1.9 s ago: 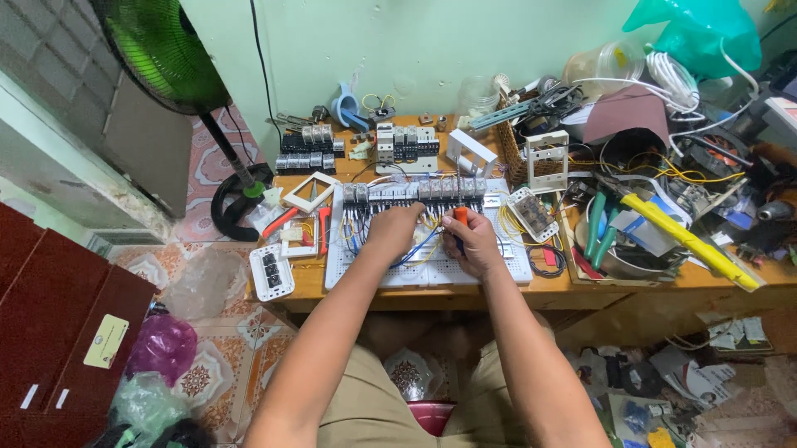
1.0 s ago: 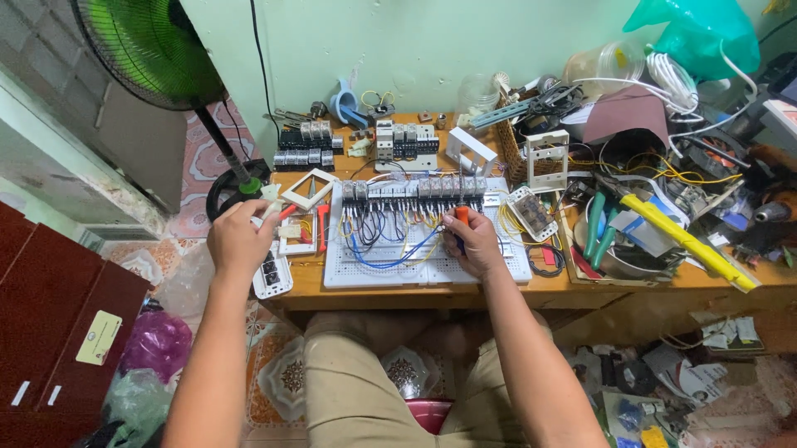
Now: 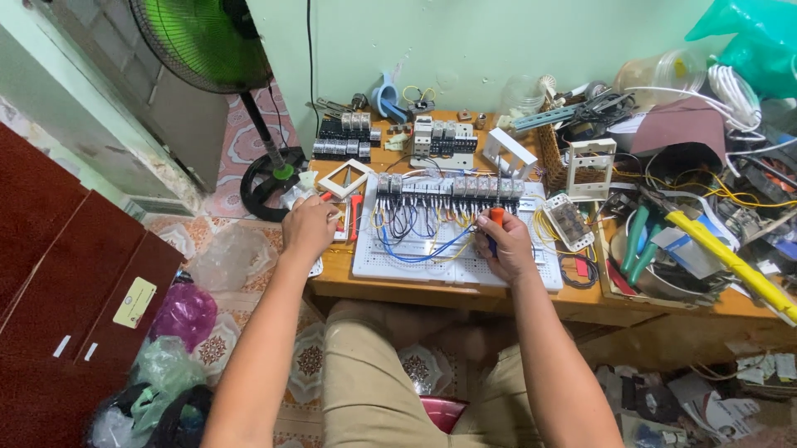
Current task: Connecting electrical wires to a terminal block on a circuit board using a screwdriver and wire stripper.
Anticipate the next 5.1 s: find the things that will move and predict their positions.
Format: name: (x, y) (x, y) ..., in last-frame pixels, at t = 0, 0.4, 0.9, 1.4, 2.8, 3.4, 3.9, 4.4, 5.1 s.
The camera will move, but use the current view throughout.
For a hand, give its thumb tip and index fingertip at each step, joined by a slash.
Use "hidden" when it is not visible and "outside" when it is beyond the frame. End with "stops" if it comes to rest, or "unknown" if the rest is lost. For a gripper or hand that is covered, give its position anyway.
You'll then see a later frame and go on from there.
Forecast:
orange and blue screwdriver: (496, 217) (489, 219) (486, 218) (488, 210) (473, 263) (481, 254) stops
blue wire: (418, 259) (449, 245) (397, 260) (389, 257) (388, 253) stops
left hand: (337, 221)/(336, 213) (452, 229)/(445, 214) (460, 227)/(462, 222) (429, 216)/(439, 218) stops
right hand: (475, 218)/(480, 220) (469, 222)/(474, 222) (467, 223)/(470, 221) (474, 213)/(478, 203) (468, 270)/(468, 254) (485, 256)/(486, 244) (495, 248)/(499, 242) (491, 242)/(489, 275) (479, 253)/(484, 242)

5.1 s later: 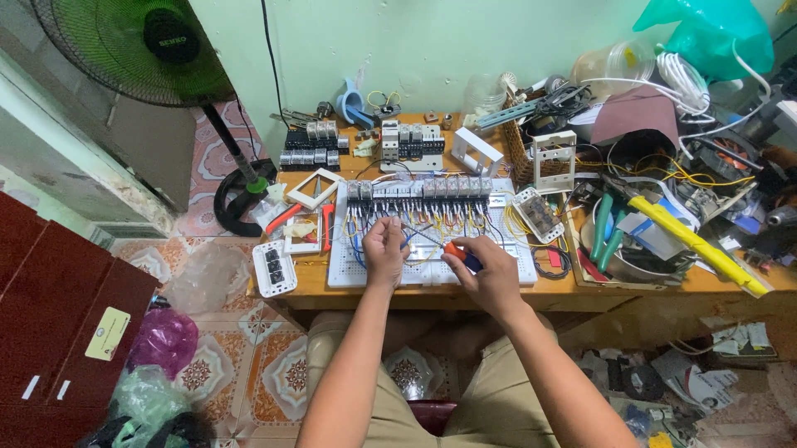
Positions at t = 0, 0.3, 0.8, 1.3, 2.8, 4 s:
orange and blue screwdriver: (452, 250) (452, 247) (453, 247) (466, 246) (499, 243) (499, 257)
left hand: (395, 218)/(404, 225) (394, 219)/(403, 225) (397, 219)/(404, 226) (394, 220)/(405, 226) (418, 227)/(416, 223) (417, 231)/(407, 207)
right hand: (448, 253)/(452, 242) (452, 250)/(454, 240) (451, 251)/(450, 238) (462, 256)/(462, 237) (481, 236)/(485, 240) (478, 256)/(484, 254)

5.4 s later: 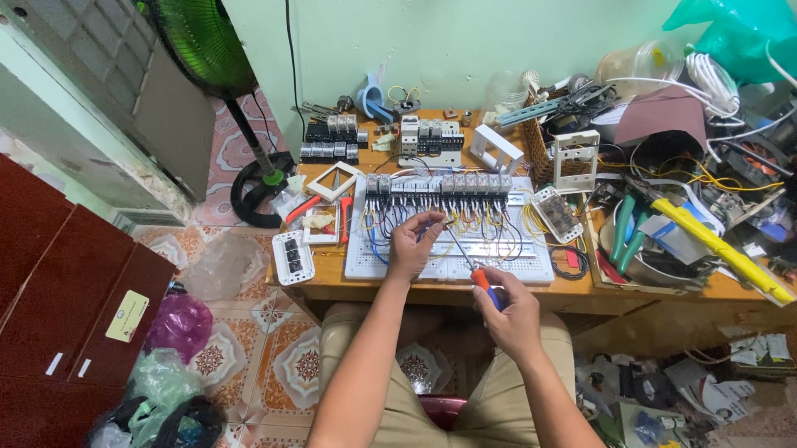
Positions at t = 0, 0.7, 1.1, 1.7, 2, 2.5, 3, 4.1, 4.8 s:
left hand: (443, 222)/(443, 213) (443, 223)/(442, 213) (441, 224)/(441, 216) (436, 222)/(438, 223) (435, 220)/(438, 225) (435, 222)/(437, 225) (433, 222)/(435, 225) (430, 223)/(433, 226) (421, 220)/(424, 223)
right hand: (477, 291)/(482, 271) (471, 292)/(478, 274) (474, 280)/(467, 274) (475, 285)/(473, 271) (474, 286)/(473, 270) (474, 286)/(473, 271) (473, 283)/(474, 266) (474, 281)/(470, 274) (467, 279)/(462, 271)

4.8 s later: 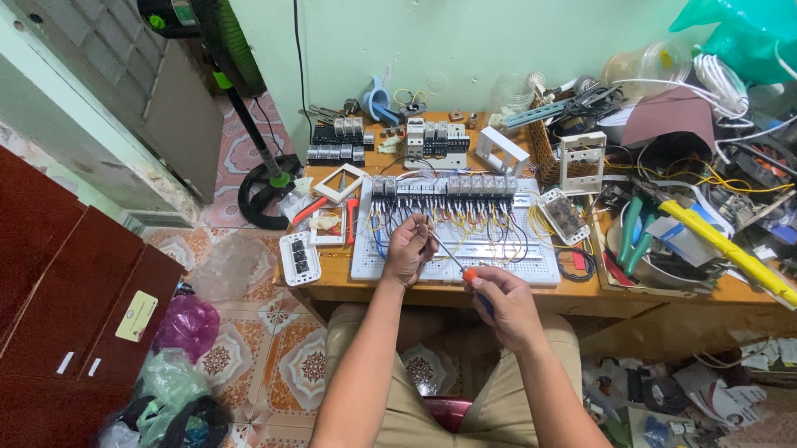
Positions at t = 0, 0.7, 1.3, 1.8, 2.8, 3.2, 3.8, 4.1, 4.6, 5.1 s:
orange and blue screwdriver: (471, 276) (482, 270) (481, 263) (480, 265) (483, 261) (482, 260) (539, 226) stops
left hand: (426, 221)/(429, 224) (434, 224)/(434, 224) (431, 224)/(429, 222) (434, 223)/(430, 221) (433, 219)/(430, 218) (430, 219)/(429, 219) (444, 223)/(441, 222) (453, 225)/(448, 224) (462, 234)/(460, 232) (448, 225)/(454, 222)
right hand: (472, 280)/(467, 272) (477, 278)/(478, 261) (479, 268)/(480, 260) (484, 262)/(485, 278) (475, 264)/(486, 249) (474, 266)/(483, 248) (536, 235)/(546, 222) (535, 238)/(541, 227) (465, 236)/(460, 228) (498, 264)/(495, 261)

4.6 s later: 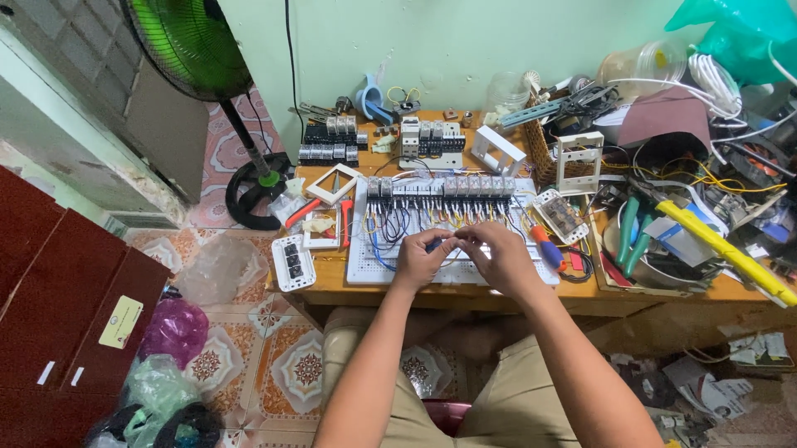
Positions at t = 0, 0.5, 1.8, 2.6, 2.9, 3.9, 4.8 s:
orange and blue screwdriver: (539, 235) (539, 235) (539, 235) (533, 235) (545, 228) (382, 167) (344, 155)
blue wire: (382, 263) (382, 264) (411, 290) (401, 289) stops
left hand: (460, 238)/(459, 236) (446, 229)/(452, 226) (412, 278)/(410, 252) (364, 212)/(359, 198) (361, 212)/(363, 209) stops
right hand: (464, 241)/(459, 233) (497, 268)/(494, 265) (496, 288)/(495, 288) (541, 254)/(552, 240) (556, 244)/(562, 229) (394, 159)/(392, 145) (337, 152)/(348, 146)

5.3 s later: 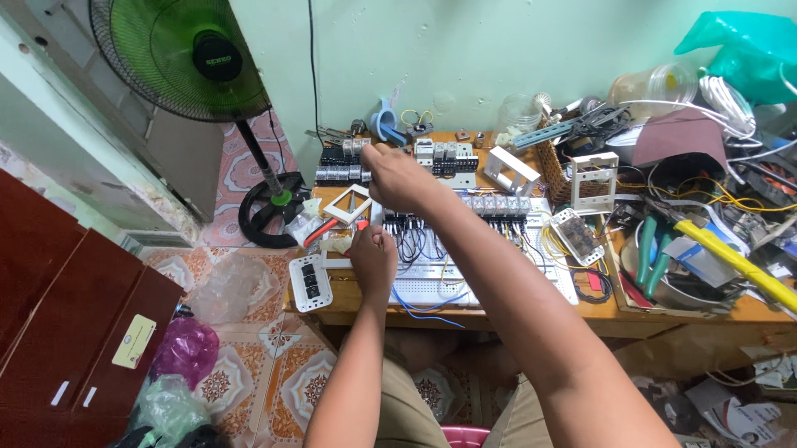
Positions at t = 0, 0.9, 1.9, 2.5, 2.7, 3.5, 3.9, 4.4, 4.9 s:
orange and blue screwdriver: (371, 178) (378, 179) (394, 181) (397, 176) (405, 176) stops
right hand: (371, 181)/(369, 169) (378, 180)/(379, 172) (383, 183)/(380, 170) (387, 171)/(388, 168) (393, 174)/(395, 169) stops

